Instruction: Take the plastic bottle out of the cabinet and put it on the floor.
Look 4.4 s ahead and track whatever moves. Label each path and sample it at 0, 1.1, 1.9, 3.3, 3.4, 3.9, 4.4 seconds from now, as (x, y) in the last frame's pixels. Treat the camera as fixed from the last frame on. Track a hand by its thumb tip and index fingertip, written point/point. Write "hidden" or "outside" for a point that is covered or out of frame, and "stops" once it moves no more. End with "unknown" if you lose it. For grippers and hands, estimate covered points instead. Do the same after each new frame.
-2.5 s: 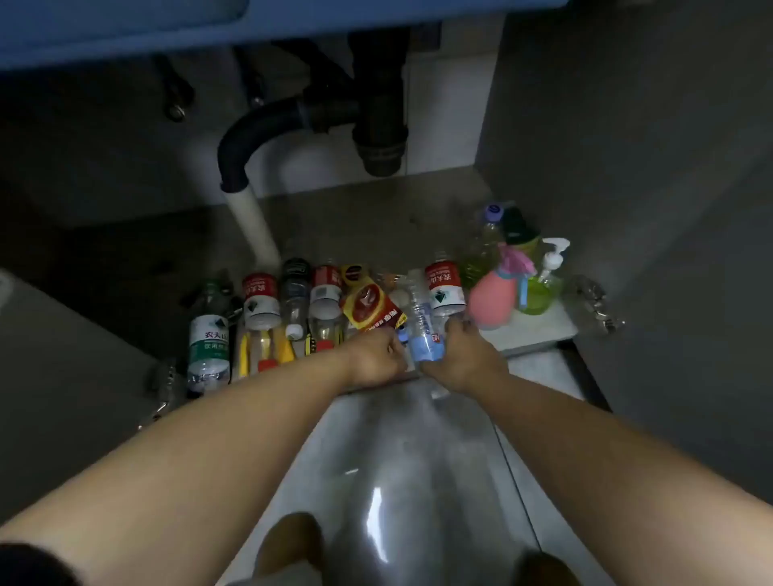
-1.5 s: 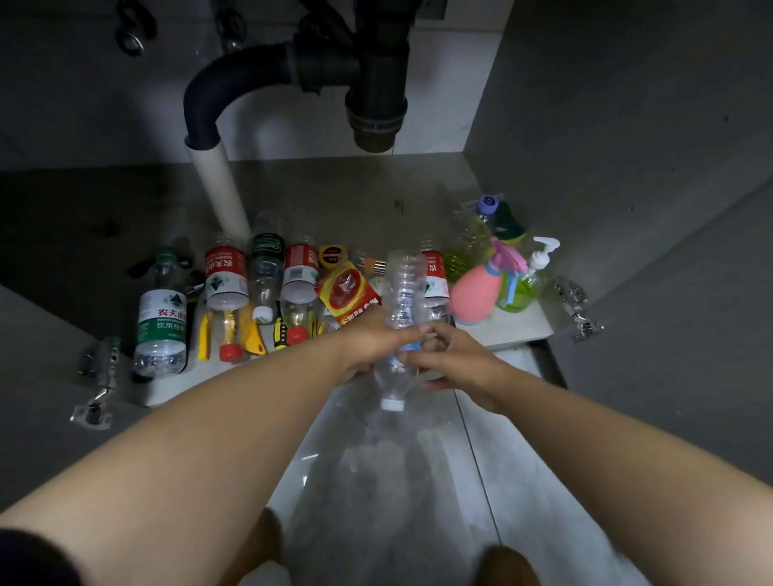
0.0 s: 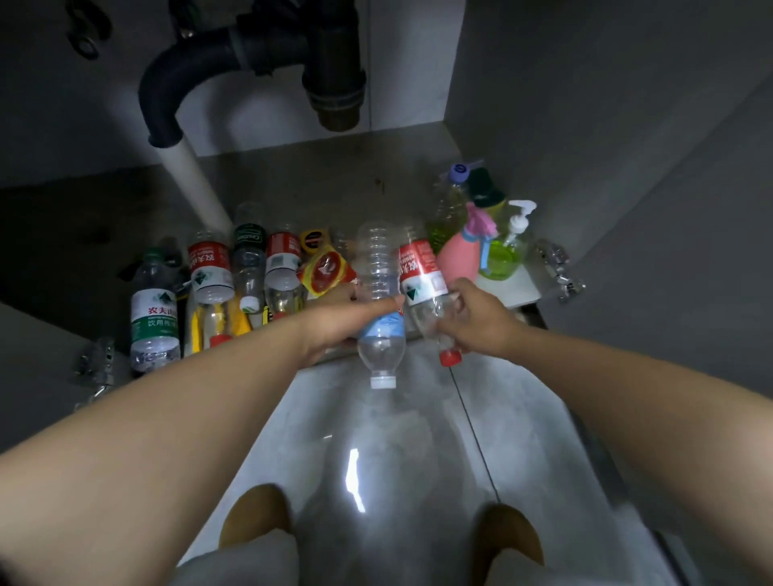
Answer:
clear bottle with blue label: (379, 311) (457, 394) (461, 395) (505, 377) (509, 374) (538, 368) (529, 357)
red-label water bottle: (426, 290) (527, 350) (534, 348) (542, 347) stops
left hand: (407, 298)/(389, 303) (470, 380)/(454, 398) (474, 381)/(456, 393) (479, 390)/(465, 382) (477, 393)/(467, 387) (465, 395)/(464, 391) (433, 394)/(436, 383)
right hand: (428, 319)/(443, 295) (503, 396)/(509, 358) (525, 395)/(528, 349) (506, 402)/(510, 367) (517, 403)/(513, 363) (523, 417)/(520, 374) (506, 416)/(498, 380)

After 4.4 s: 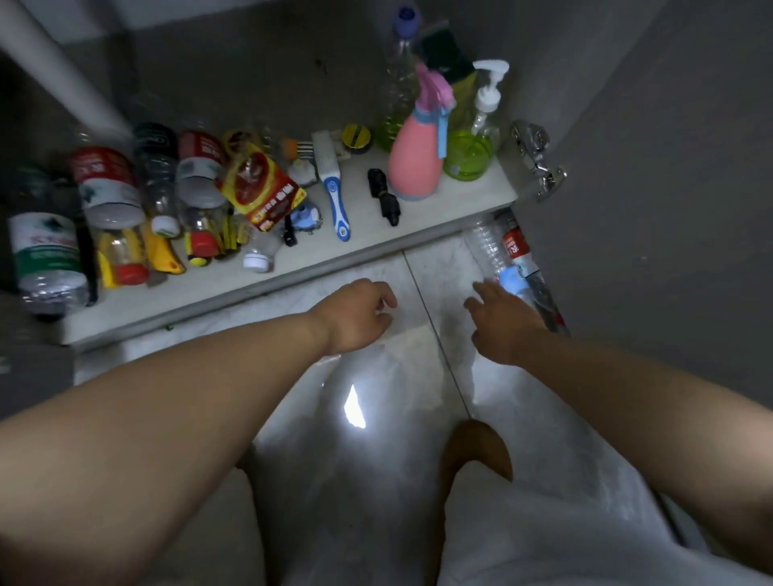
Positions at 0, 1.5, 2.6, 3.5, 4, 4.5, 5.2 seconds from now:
green-and-white-label water bottle: (46, 245) (82, 178) (240, 184) (462, 273) (467, 273) (462, 261) (462, 261)
red-label water bottle: (111, 205) (111, 205) (99, 188) (404, 333) (406, 321) (408, 313) (425, 282)
left hand: (391, 315)/(396, 303) (98, 227)/(58, 169) (125, 197)/(86, 185) (416, 348)/(412, 332) (420, 335)/(409, 319) (425, 325)/(410, 310) (394, 321)/(391, 297)
right hand: (476, 333)/(469, 296) (162, 219)/(79, 129) (253, 235)/(281, 184) (460, 304)/(483, 276) (468, 334)/(463, 291) (442, 320)/(441, 294) (433, 320)/(426, 283)

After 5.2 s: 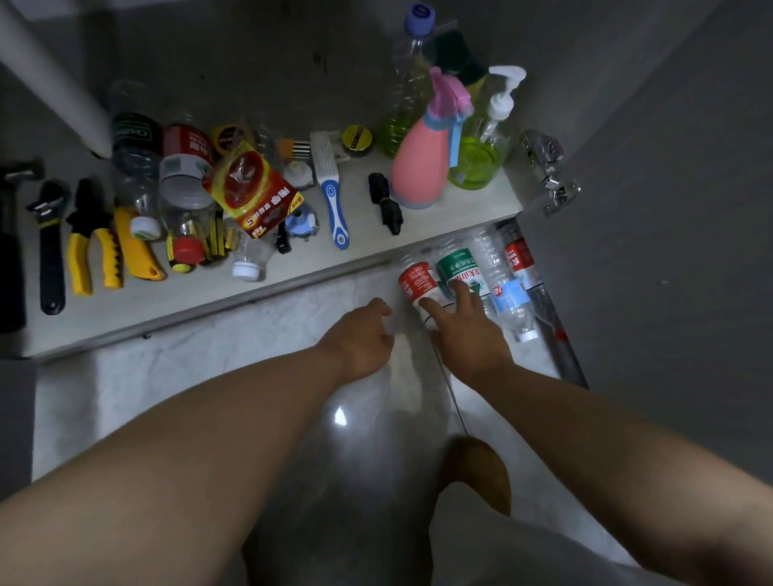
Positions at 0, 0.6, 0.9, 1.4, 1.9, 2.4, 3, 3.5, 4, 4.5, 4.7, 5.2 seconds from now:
red-label water bottle: (186, 185) (186, 185) (186, 185) (186, 185) (179, 166) (179, 167) (172, 126) (317, 284) (332, 349) (336, 334) (345, 331) (370, 326)
clear bottle with white and red label: (251, 254) (251, 254) (251, 254) (251, 254) (251, 254) (240, 202) (242, 191) (392, 356) (391, 333) (395, 323) (395, 316) (402, 310)
red and yellow plastic packet: (254, 188) (254, 188) (254, 188) (256, 189) (345, 163) stops
left hand: (392, 336)/(389, 309) (357, 323)/(370, 315) (269, 263)/(291, 261) (187, 211)/(147, 186) (195, 217)/(155, 180) (195, 206)/(161, 191) (198, 208)/(163, 168) (281, 378)/(319, 323) (310, 422)/(329, 389) (337, 399)/(326, 358) (348, 388)/(325, 337) (378, 359)/(377, 311)
right hand: (432, 333)/(426, 295) (433, 341)/(422, 296) (390, 285)/(369, 270) (289, 208)/(295, 213) (353, 201)/(358, 194) (231, 214)/(271, 184) (238, 187)/(282, 169) (394, 365)/(407, 333) (402, 349)/(396, 301) (405, 361)/(396, 308) (407, 377)/(393, 316) (402, 379)/(396, 318)

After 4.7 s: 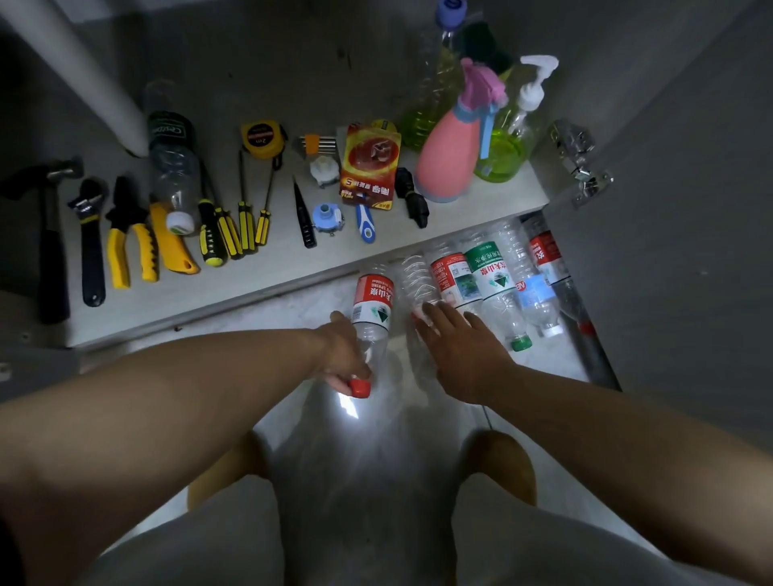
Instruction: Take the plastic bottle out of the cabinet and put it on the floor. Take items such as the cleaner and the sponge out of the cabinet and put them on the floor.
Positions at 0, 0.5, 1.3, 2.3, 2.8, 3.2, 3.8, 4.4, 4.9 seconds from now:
red-label water bottle: (370, 324) (393, 320) (388, 323) (396, 324) stops
clear bottle with dark green label: (173, 158) (173, 158) (173, 158) (192, 126) (319, 276) (331, 322) (347, 346) (360, 333) (360, 332)
red and yellow plastic packet: (370, 163) (370, 163) (370, 163) (370, 163) (370, 163) (366, 159) (373, 166) (401, 274) (469, 284)
left hand: (376, 379)/(351, 329) (404, 351)/(401, 304) (368, 323)/(381, 305) (220, 189)/(183, 160) (315, 259)/(316, 254) (326, 287)/(332, 289) (359, 316)/(352, 331) (369, 321)/(360, 314) (359, 325)/(339, 307)
right hand: (432, 370)/(418, 309) (427, 372)/(421, 311) (417, 334)/(395, 308) (303, 207)/(298, 200) (300, 291)/(309, 264) (352, 218)/(352, 203) (394, 164)/(384, 130) (410, 276)/(410, 232) (473, 294)/(497, 267)

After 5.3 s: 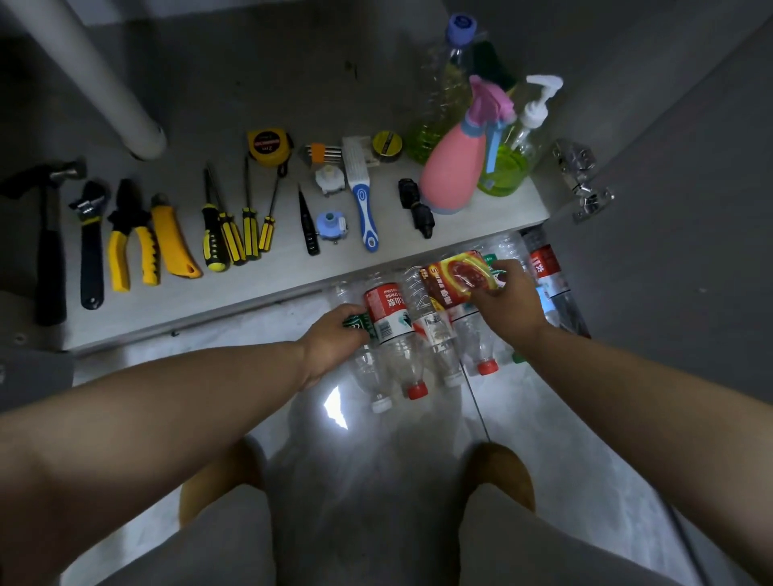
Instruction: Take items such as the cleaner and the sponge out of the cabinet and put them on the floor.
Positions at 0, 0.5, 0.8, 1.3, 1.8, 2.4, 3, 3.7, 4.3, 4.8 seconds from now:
pink spray bottle: (458, 160) (458, 160) (458, 160) (370, 286) (309, 323) (305, 319) (298, 318) stops
pump bottle of green soap: (511, 160) (511, 160) (511, 160) (511, 160) (505, 156) (504, 160) (433, 253) (545, 383) (563, 381) (553, 382)
left hand: (369, 338)/(373, 313) (405, 293)/(412, 287) (413, 243)/(417, 236) (405, 292)/(393, 235) (308, 325)/(309, 301) (301, 326)/(293, 297) (380, 367)/(358, 294) (560, 418)/(548, 331) (481, 389)/(483, 368) (443, 273)/(445, 270)
right hand: (467, 291)/(489, 266) (498, 143)/(527, 116) (505, 98)/(505, 111) (428, 191)/(408, 184) (515, 164)/(530, 117) (541, 117)/(544, 102) (476, 177)/(471, 179) (564, 410)/(575, 362) (545, 395)/(584, 394) (485, 329)/(479, 326)

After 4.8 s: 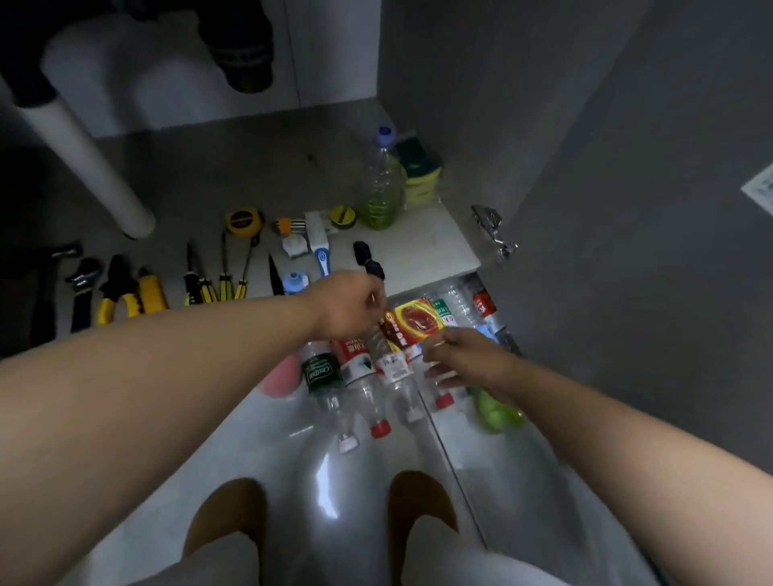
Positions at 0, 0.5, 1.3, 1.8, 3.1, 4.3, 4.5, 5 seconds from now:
blue-capped bottle of green cleaner: (383, 182) (380, 185) (288, 281) (193, 399) (244, 398) stops
pack of yellow-green sponges: (418, 172) (418, 172) (418, 172) (418, 172) (418, 172) (405, 181) (403, 192) (396, 219)
left hand: (385, 312)/(388, 310) (307, 262)/(320, 260) (304, 314)/(298, 273) (204, 430)/(193, 381) (346, 255)/(348, 244) (338, 249)/(346, 243) (342, 245)/(351, 242) (339, 258)/(350, 255)
right hand: (428, 358)/(424, 357) (380, 147)/(381, 132) (267, 208)/(273, 187) (313, 292)/(315, 309) (411, 284)/(407, 259) (426, 202)/(430, 171) (421, 212)/(430, 176) (428, 240)/(423, 193)

